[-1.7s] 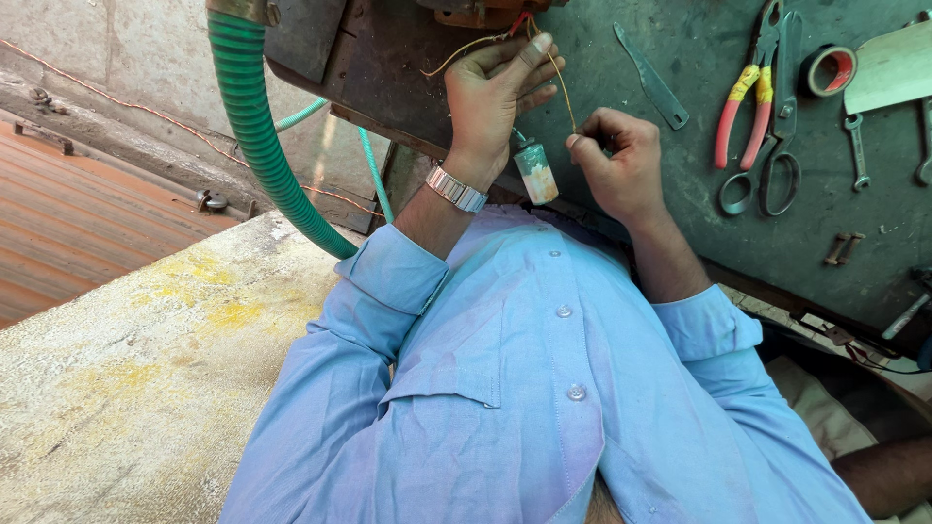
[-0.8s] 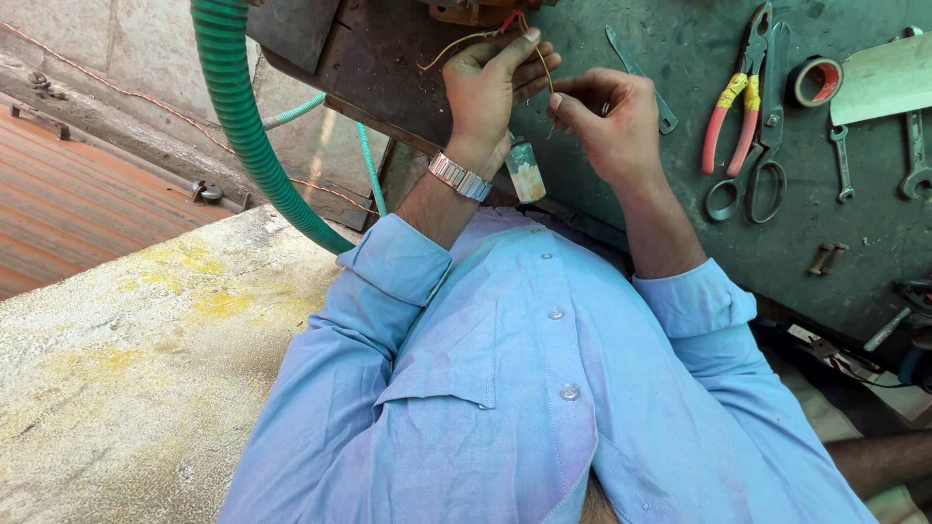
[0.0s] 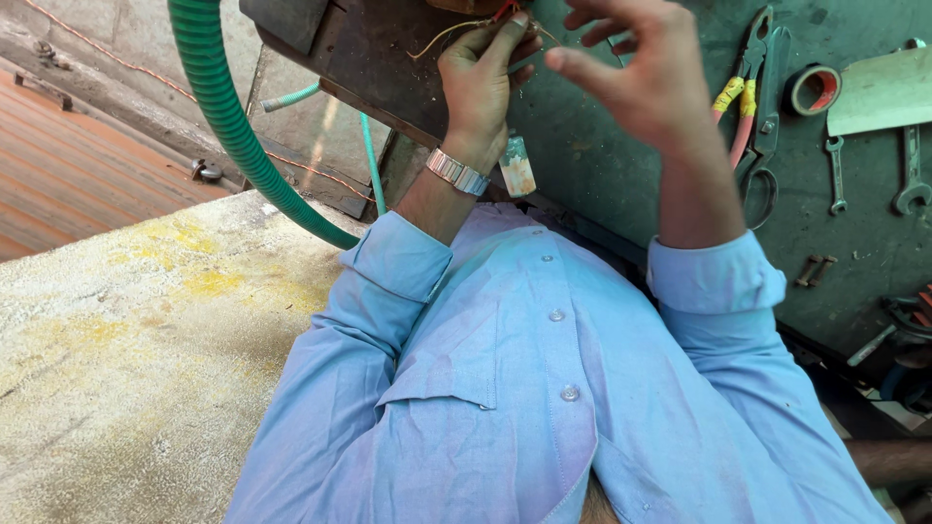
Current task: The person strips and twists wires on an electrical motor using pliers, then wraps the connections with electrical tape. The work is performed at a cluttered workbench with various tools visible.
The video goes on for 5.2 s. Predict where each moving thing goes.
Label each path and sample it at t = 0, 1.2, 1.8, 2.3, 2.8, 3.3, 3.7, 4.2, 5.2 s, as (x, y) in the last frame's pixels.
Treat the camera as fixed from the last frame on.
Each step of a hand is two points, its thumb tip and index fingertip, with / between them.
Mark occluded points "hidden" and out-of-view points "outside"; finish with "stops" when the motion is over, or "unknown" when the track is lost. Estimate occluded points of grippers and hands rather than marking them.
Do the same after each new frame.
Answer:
black electrical tape roll: (814, 90) (814, 90) (814, 90) (814, 90) (814, 90) (814, 90) (814, 90) (592, 62) (551, 60)
red and yellow motor wires: (510, 13) (522, 6) (517, 9) (521, 10) (517, 14) (503, 17) (491, 28) (520, 19) (521, 17)
left hand: (517, 19)/(525, 23) (522, 19)/(530, 19) (516, 22)/(521, 22) (518, 31)/(533, 27) (517, 29)/(534, 30) (506, 28)/(518, 32) (506, 24)/(519, 34) (516, 53)/(524, 35) (521, 58)/(522, 59)
right hand: (551, 65)/(567, 4) (536, 32)/(547, 31) (533, 33)/(537, 35) (543, 30)/(532, 33) (535, 47)/(528, 45) (525, 54)/(539, 47) (786, 143)/(808, 122) (611, 76)/(603, 61) (577, 63)/(567, 56)

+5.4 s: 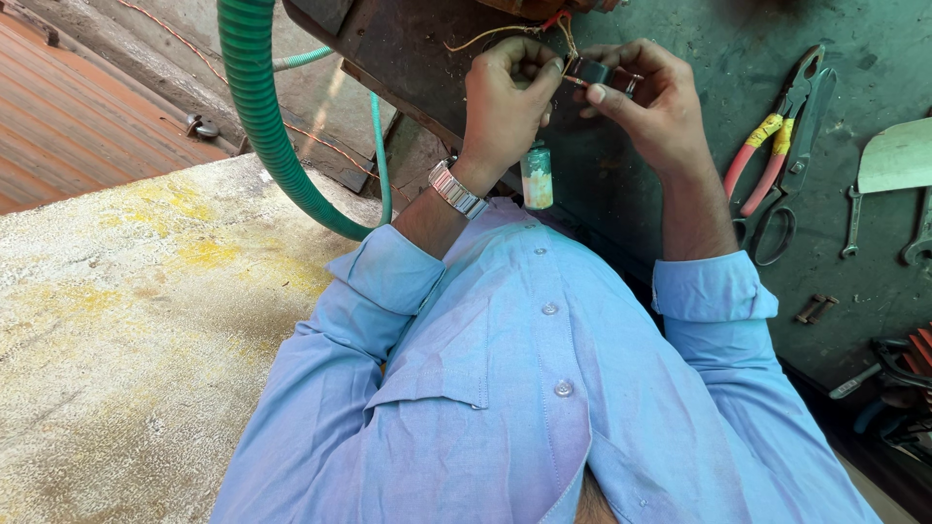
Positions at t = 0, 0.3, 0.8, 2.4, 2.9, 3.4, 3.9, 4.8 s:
black electrical tape roll: (587, 73) (589, 70) (590, 75) (735, 38) (527, 123) (522, 113) stops
red and yellow motor wires: (561, 26) (556, 26) (560, 24) (526, 64) (515, 62) stops
left hand: (558, 62)/(556, 68) (553, 58)/(554, 57) (554, 62)/(549, 72) outside (505, 111)/(495, 88) (501, 106)/(501, 89) (493, 109)/(495, 97) (497, 104)/(502, 87)
right hand: (594, 90)/(604, 73) (598, 84)/(608, 67) (585, 94)/(598, 74) (696, 70)/(704, 64) (542, 133)/(545, 108) (532, 125)/(531, 93) (535, 127)/(544, 102) (531, 128)/(541, 103)

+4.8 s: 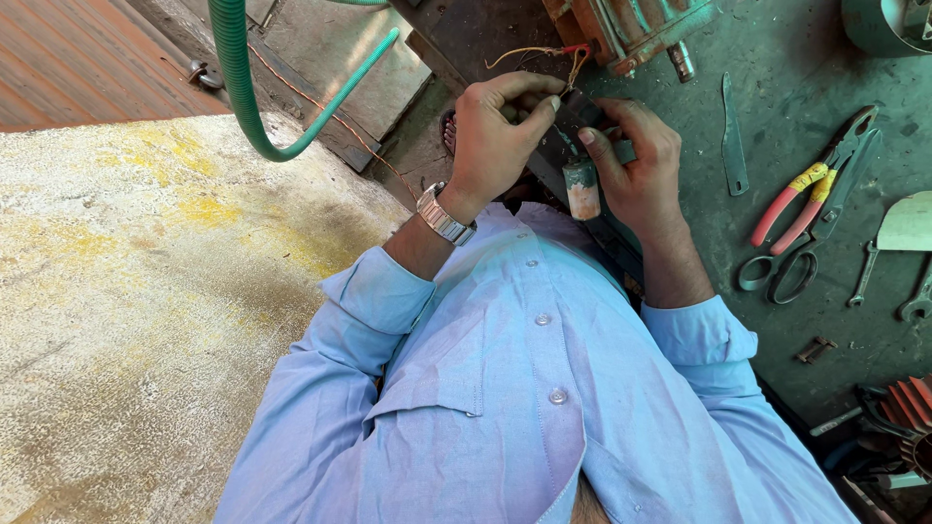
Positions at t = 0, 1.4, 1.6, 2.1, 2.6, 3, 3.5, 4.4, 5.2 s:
black electrical tape roll: (578, 114) (580, 105) (578, 107) (573, 104) (577, 121) (583, 125) (555, 53) (539, 40) hidden
red and yellow motor wires: (577, 58) (579, 58) (578, 61) (573, 56) (567, 58) (568, 60) (526, 46) (570, 51) hidden
left hand: (554, 98)/(561, 82) (555, 110)/(558, 98) (555, 110)/(559, 92) (555, 91)/(554, 88) (562, 92)/(552, 89) (558, 91)/(551, 90) (557, 104)/(546, 97) (557, 96)/(565, 60) (587, 99)/(577, 90)
right hand: (582, 128)/(596, 105) (582, 126)/(595, 89) (580, 119)/(587, 92) (577, 122)/(584, 93) (577, 145)/(591, 121) (586, 152)/(594, 126) (614, 122)/(590, 53) (612, 116)/(598, 102) (556, 118)/(557, 107)

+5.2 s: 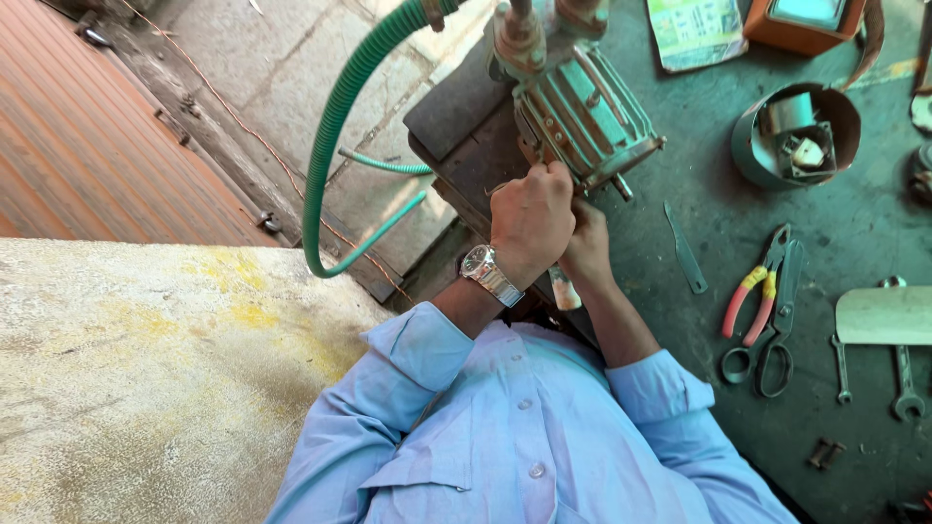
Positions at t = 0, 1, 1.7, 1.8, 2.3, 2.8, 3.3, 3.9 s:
black electrical tape roll: hidden (557, 201) (557, 208) (560, 208) (559, 188) hidden hidden (537, 198)
red and yellow motor wires: hidden (546, 181) (541, 178) (544, 178) (541, 176) (512, 180) (528, 176) (553, 169)
small white and teal capacitor: (565, 291) (565, 291) (528, 283) hidden hidden hidden hidden (496, 237)
left hand: (559, 197)/(551, 191) (535, 208)/(532, 207) (534, 199)/(537, 197) (535, 200)/(536, 198) (539, 204)/(533, 202) (537, 208)/(539, 184) (539, 193)/(539, 183) (547, 167)/(543, 160)
right hand: (543, 216)/(544, 209) (589, 231)/(594, 222) (547, 223)/(550, 202) (555, 216)/(553, 208) (565, 204)/(576, 191) (508, 149)/(511, 134) (573, 181)/(574, 175) (537, 210)/(546, 194)

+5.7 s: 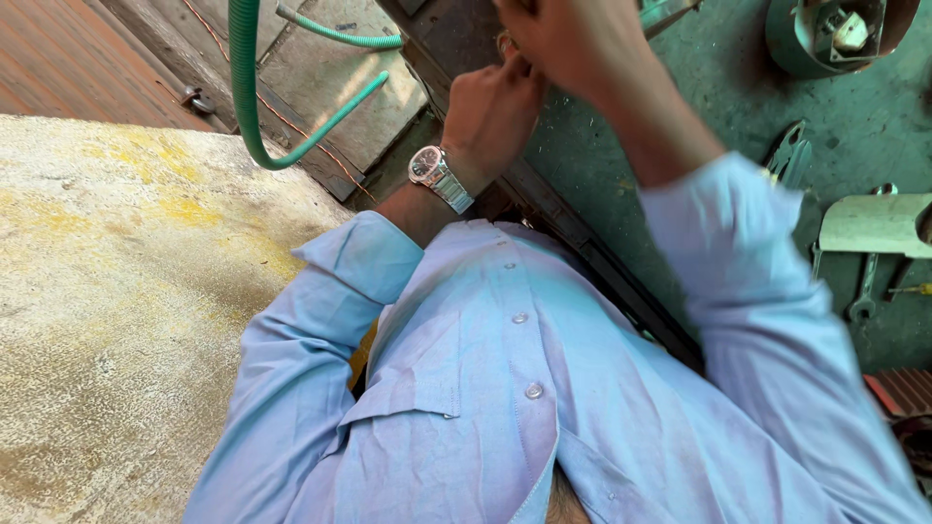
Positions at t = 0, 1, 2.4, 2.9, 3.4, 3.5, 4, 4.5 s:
black electrical tape roll: hidden (557, 100) (522, 39) (527, 61) (532, 80) (536, 86) (555, 98) (570, 88)
red and yellow motor wires: hidden (571, 61) hidden hidden hidden hidden (565, 58) (553, 51)
small white and teal capacitor: hidden (493, 142) (450, 138) (469, 144) (485, 150) (486, 151) (486, 142) hidden
left hand: (536, 92)/(545, 66) (560, 69)/(554, 50) (537, 94)/(539, 57) (558, 62)/(555, 57) (552, 46)/(537, 40) (555, 55)/(546, 46) (556, 59)/(547, 50) (543, 60)/(537, 62)
right hand: (507, 4)/(526, 1) (564, 106)/(570, 98) (561, 30)/(558, 50) (633, 95)/(614, 88) (570, 89)/(575, 73) (569, 91)/(571, 78) (561, 110)/(557, 97) (583, 99)/(585, 84)

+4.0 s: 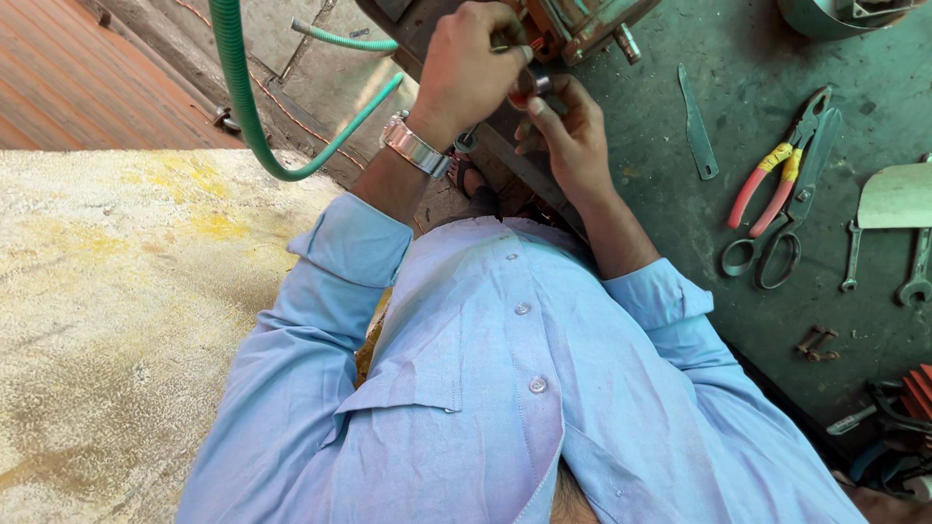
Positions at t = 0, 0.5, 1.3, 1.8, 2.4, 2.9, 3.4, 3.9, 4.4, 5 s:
black electrical tape roll: (530, 87) (542, 76) hidden hidden (506, 68) (507, 87) (542, 122) (502, 30) (511, 77) (522, 133)
red and yellow motor wires: (534, 45) (518, 40) (494, 51) hidden hidden hidden (529, 57) hidden hidden (524, 42)
left hand: (524, 47)/(515, 38) (509, 50)/(504, 54) (504, 82)/(506, 45) (508, 59)/(513, 48) (509, 35)/(498, 41) (510, 63)/(515, 49) (511, 56)/(503, 44) (511, 70)/(511, 47) (512, 54)/(517, 47) (519, 44)/(507, 31)
right hand: (537, 100)/(532, 86) (555, 85)/(559, 69) unknown

